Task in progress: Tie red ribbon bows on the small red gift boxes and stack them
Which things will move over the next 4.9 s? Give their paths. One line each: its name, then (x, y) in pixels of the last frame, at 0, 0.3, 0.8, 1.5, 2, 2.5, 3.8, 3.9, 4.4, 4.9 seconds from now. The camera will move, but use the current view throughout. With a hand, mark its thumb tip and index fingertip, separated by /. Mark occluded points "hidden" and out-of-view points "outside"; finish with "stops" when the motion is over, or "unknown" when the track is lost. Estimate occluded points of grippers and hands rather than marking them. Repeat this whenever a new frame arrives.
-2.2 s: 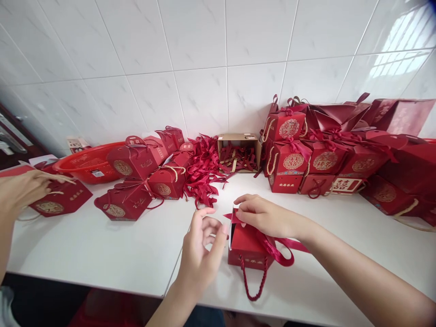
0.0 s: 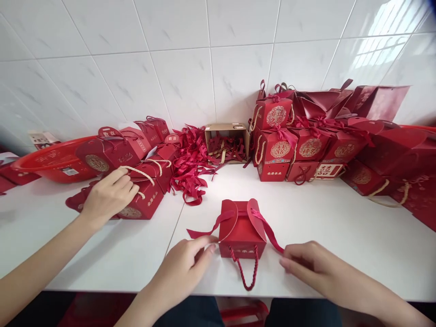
red satin ribbon: (251, 214) (244, 212) (242, 212) (242, 212) (245, 214) (249, 220) (247, 164) (246, 166) (241, 184) (249, 220)
left hand: (213, 245)/(214, 255) (204, 226)/(206, 214) (179, 188)/(182, 187) (200, 181)/(207, 173) (189, 155)/(197, 161) (216, 148)/(221, 151) (256, 163)/(239, 148) (253, 171)/(240, 150) (233, 173)/(232, 151) (171, 230)/(181, 212)
right hand: (281, 255)/(295, 272) (283, 218)/(275, 223) (303, 189)/(300, 185) (306, 160)/(298, 158) (330, 140)/(327, 139) (329, 124)/(327, 124) (257, 168)/(250, 176) (258, 168)/(248, 175) (270, 182)/(247, 182) (312, 208)/(310, 211)

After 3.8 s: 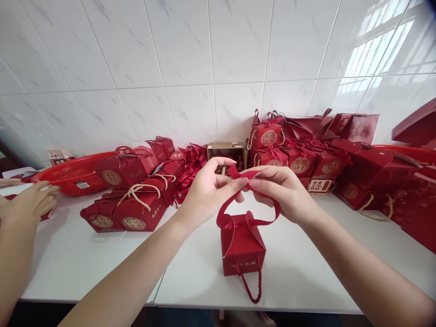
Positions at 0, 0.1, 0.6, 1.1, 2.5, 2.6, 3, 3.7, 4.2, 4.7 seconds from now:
red gift box with red cord handle: (243, 245) (242, 245) (243, 246) (247, 245) (248, 245) (250, 245) (254, 255) (254, 263) (252, 264) (255, 259)
red satin ribbon: (242, 178) (241, 180) (238, 194) (247, 230) (247, 231) (247, 230) (248, 227) (250, 237) (250, 243) (252, 242)
left hand: (248, 178)/(236, 166) (246, 183)/(237, 167) (231, 185)/(231, 168) (177, 238)/(187, 222) (219, 226)/(216, 224) (213, 228)/(215, 233) (240, 231)/(248, 223) (239, 244)/(256, 247) (245, 252)/(247, 248) (239, 243)/(227, 247)
right hand: (249, 181)/(244, 187) (249, 181)/(242, 186) (260, 193)/(242, 191) (304, 219)/(303, 222) (273, 232)/(286, 237) (277, 236)/(287, 245) (265, 221)/(265, 230) (257, 246)/(260, 247) (259, 250)/(256, 251) (271, 245)/(267, 240)

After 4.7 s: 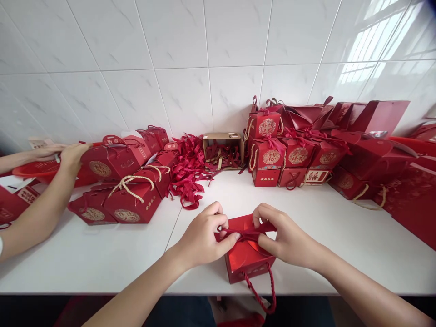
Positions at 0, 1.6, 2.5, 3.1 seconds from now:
red gift box with red cord handle: (249, 249) (326, 101) (291, 123) (291, 123)
red satin ribbon: (247, 233) (337, 78) (296, 110) (296, 110)
red satin ribbon: hidden hidden (190, 198) (215, 207)
left hand: (234, 234)/(221, 239) (208, 198)/(211, 201) (196, 200)/(195, 194) (216, 216)/(220, 218)
right hand: (266, 236)/(262, 231) (311, 105)/(348, 83) (255, 156)/(265, 135) (216, 209)/(215, 213)

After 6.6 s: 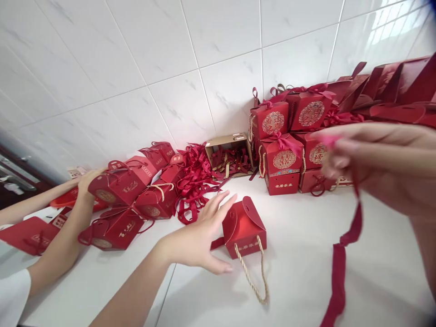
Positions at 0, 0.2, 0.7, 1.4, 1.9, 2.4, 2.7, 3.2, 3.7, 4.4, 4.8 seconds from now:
red gift box with gold rope handle: (244, 229) (245, 227) (246, 227) (249, 234) (247, 229) (253, 227) (258, 229) (258, 230) (262, 232) (263, 233) (257, 241)
red satin ribbon: (347, 236) (318, 236) (308, 234) (304, 236) (285, 223) (282, 230) (280, 234) (284, 235) (289, 245) (262, 216) (269, 228)
left hand: (230, 269)/(236, 198) (241, 213)/(237, 199) (246, 218)/(256, 208) (254, 214)/(254, 221) (236, 197)/(238, 205) (240, 209)/(238, 199) (235, 210)/(235, 186) (234, 212)/(231, 181) (233, 200)/(233, 182) (208, 197)/(207, 195) (246, 220)/(235, 225)
right hand: (314, 156)/(299, 149) (265, 198)/(263, 193) (262, 204)/(263, 199) (261, 212)/(259, 208) (254, 197)/(256, 211) unknown

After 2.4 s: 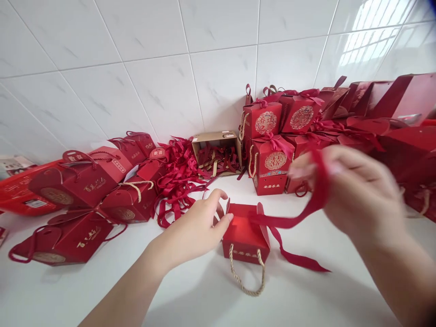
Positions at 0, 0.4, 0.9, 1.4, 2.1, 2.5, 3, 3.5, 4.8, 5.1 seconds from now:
red gift box with gold rope handle: (247, 233) (251, 235) (252, 236) (256, 238) (256, 239) (250, 247) (249, 252) stops
red satin ribbon: (279, 237) (275, 240) (278, 241) (284, 251) (255, 221) (263, 233) (250, 237) (256, 230) (254, 244) (273, 251)
left hand: (233, 214)/(230, 202) (227, 215)/(226, 187) (226, 217)/(223, 183) (226, 205)/(225, 184) (196, 199)/(194, 197) (239, 225)/(226, 231) (221, 232)/(196, 243) (207, 242)/(203, 254) (166, 198)/(169, 187) (208, 163)/(221, 164)

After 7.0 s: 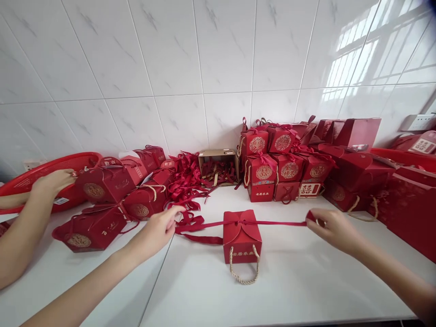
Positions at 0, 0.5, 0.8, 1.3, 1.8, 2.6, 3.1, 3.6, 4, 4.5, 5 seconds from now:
red gift box with gold rope handle: (242, 236) (241, 237) (241, 237) (241, 236) (242, 236) (249, 249) (250, 248) (249, 243) (250, 243) (248, 237) hidden
red satin ribbon: (202, 240) (202, 240) (202, 240) (202, 240) (202, 240) (202, 240) (202, 240) (202, 240) (202, 240) (202, 240) (228, 223)
left hand: (181, 224)/(189, 208) (232, 222)/(227, 213) (233, 222)/(227, 216) (231, 223)/(225, 215) (220, 214)/(216, 219) (237, 230)/(252, 226) (243, 236)/(250, 235) (236, 225)/(226, 232) (231, 216)/(224, 232) (220, 214)/(227, 216) (213, 211)/(214, 203)
right hand: (303, 217)/(310, 225) (246, 234)/(239, 212) (247, 231)/(240, 215) (246, 232)/(241, 217) (263, 219)/(274, 222) (243, 227)/(244, 233) (253, 234)/(255, 232) (269, 228)/(266, 228) (273, 230)/(273, 225) (265, 262)/(261, 205) unknown

